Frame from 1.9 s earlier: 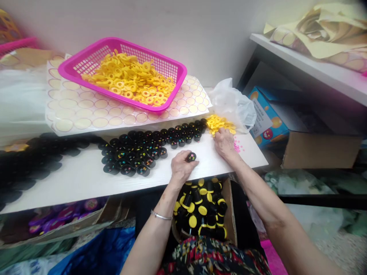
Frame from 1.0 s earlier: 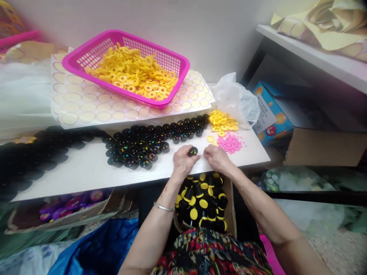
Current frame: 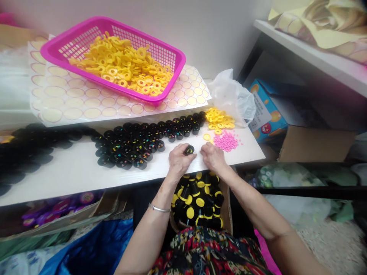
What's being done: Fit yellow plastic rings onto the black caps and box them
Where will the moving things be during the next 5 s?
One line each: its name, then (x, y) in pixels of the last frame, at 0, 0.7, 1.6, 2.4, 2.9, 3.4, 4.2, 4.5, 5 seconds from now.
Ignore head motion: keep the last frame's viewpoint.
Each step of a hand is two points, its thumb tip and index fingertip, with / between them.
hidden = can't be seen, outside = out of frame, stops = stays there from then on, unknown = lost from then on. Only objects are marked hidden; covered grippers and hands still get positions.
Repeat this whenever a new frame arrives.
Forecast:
black cap: (189, 150) (191, 151) (189, 152) (191, 152) (191, 152) (192, 154) (193, 157) (192, 156) (191, 154)
yellow plastic ring: (208, 137) (208, 137) (208, 137) (207, 154) (195, 166) (193, 151) (194, 154) (193, 153) (192, 150)
left hand: (196, 154)/(193, 148) (196, 155)/(194, 150) (194, 154)/(194, 150) (192, 156)/(188, 147) (196, 166)/(195, 166) (186, 149)/(186, 150) (191, 146)/(192, 148) stops
right hand: (203, 151)/(202, 153) (202, 151)/(199, 153) (193, 147)/(193, 151) (209, 148)/(205, 149) (196, 162)/(193, 162) (191, 156)/(192, 153) (190, 144)/(190, 150) (189, 144)/(192, 150) (189, 151)/(189, 152)

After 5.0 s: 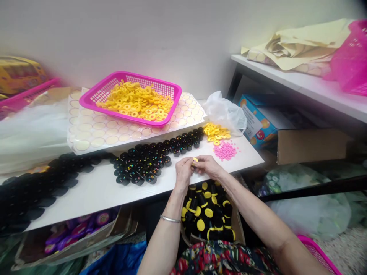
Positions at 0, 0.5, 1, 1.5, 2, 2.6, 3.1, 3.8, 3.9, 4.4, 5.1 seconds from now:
black cap: (195, 164) (197, 170) (204, 193) hidden hidden hidden hidden hidden hidden hidden hidden
yellow plastic ring: (196, 160) (198, 166) (206, 189) (215, 220) (218, 220) hidden hidden hidden hidden hidden hidden
black cap: hidden hidden hidden hidden hidden hidden (200, 142) (196, 159) stops
left hand: (194, 158)/(195, 159) (204, 175)/(201, 165) (214, 197)/(209, 189) (220, 227)/(218, 222) (220, 227)/(222, 225) (201, 143)/(197, 143) (202, 144)/(200, 140) (197, 162)/(194, 157) stops
right hand: (193, 162)/(193, 162) (198, 169)/(198, 167) (216, 197)/(207, 184) (213, 228)/(205, 221) (215, 233)/(209, 222) (219, 219)/(216, 204) (225, 155)/(223, 157) (197, 145)/(196, 146) (196, 144)/(194, 146) (196, 145)/(194, 148) (227, 145)/(225, 146)

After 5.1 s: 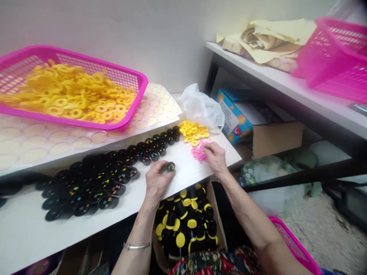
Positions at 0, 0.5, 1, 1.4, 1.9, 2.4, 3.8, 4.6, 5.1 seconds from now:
black cap: (170, 167) (171, 166) (171, 169) (170, 170) (173, 168) (171, 168) (172, 172) (173, 173) (172, 176)
left hand: (172, 170)/(169, 164) (174, 170)/(170, 164) (176, 171)/(173, 167) (173, 172)/(173, 167) (175, 172)/(172, 166) (174, 173)/(171, 166) (168, 165)/(170, 171) (171, 163)/(173, 168) (173, 168)/(175, 170)
right hand: (205, 149)/(203, 150) (219, 151)/(217, 153) (173, 166)/(173, 170) (173, 167)/(171, 171) (185, 153)/(184, 154) (193, 145)/(195, 145) (172, 173)/(169, 169) (170, 162)/(171, 168) (171, 164)/(174, 169)

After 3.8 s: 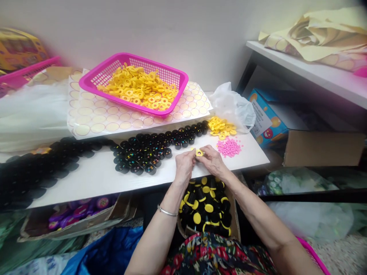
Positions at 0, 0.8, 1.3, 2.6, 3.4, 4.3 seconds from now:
yellow plastic ring: (199, 153) (199, 154) (199, 156) (216, 217) (216, 228) (218, 226)
left hand: (197, 149)/(197, 155) (199, 149)/(199, 154) (201, 152)/(201, 156) (218, 233)/(222, 215) (219, 233)/(222, 230) (220, 237)/(224, 229)
right hand: (199, 157)/(197, 153) (199, 148)/(198, 153) (199, 149)/(201, 155) (217, 231)/(205, 209) (215, 240)/(208, 222) (220, 242)/(207, 223)

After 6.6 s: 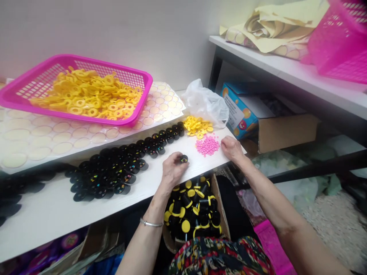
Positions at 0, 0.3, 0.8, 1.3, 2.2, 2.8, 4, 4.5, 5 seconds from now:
left hand: (187, 163)/(183, 156) (187, 163)/(182, 156) (189, 163)/(184, 155) (190, 164)/(187, 160) (190, 166)/(186, 158) (190, 167)/(182, 153) (180, 157)/(182, 158) (183, 156)/(187, 157) (183, 156)/(186, 158)
right hand: (224, 143)/(222, 147) (229, 149)/(224, 152) (223, 147)/(221, 149) (188, 157)/(187, 160) (197, 140)/(195, 142) (203, 134)/(202, 134) (184, 164)/(186, 160) stops

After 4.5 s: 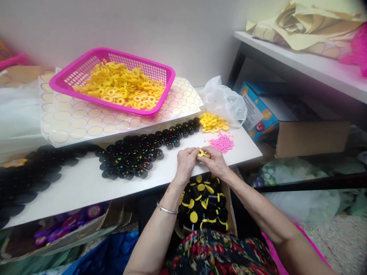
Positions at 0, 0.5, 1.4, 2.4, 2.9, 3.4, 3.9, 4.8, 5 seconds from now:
black cap: (200, 157) (200, 157) (200, 159) (184, 158) (181, 155) (183, 159) hidden hidden hidden
yellow plastic ring: (201, 154) (201, 153) (200, 156) (184, 154) (181, 150) (186, 154) (201, 181) (206, 204) (210, 204)
left hand: (198, 150)/(201, 151) (198, 150)/(201, 152) (199, 150)/(200, 152) (181, 146)/(182, 154) (185, 151)/(184, 150) (192, 159)/(187, 152) (199, 182)/(201, 181) (209, 208)/(209, 201) (214, 215)/(209, 197)
right hand: (199, 157)/(198, 153) (198, 157)/(197, 153) (199, 147)/(200, 154) (182, 146)/(183, 152) (182, 146)/(183, 152) (197, 157)/(190, 151) (202, 190)/(191, 171) (204, 212)/(198, 198) (212, 205)/(200, 200)

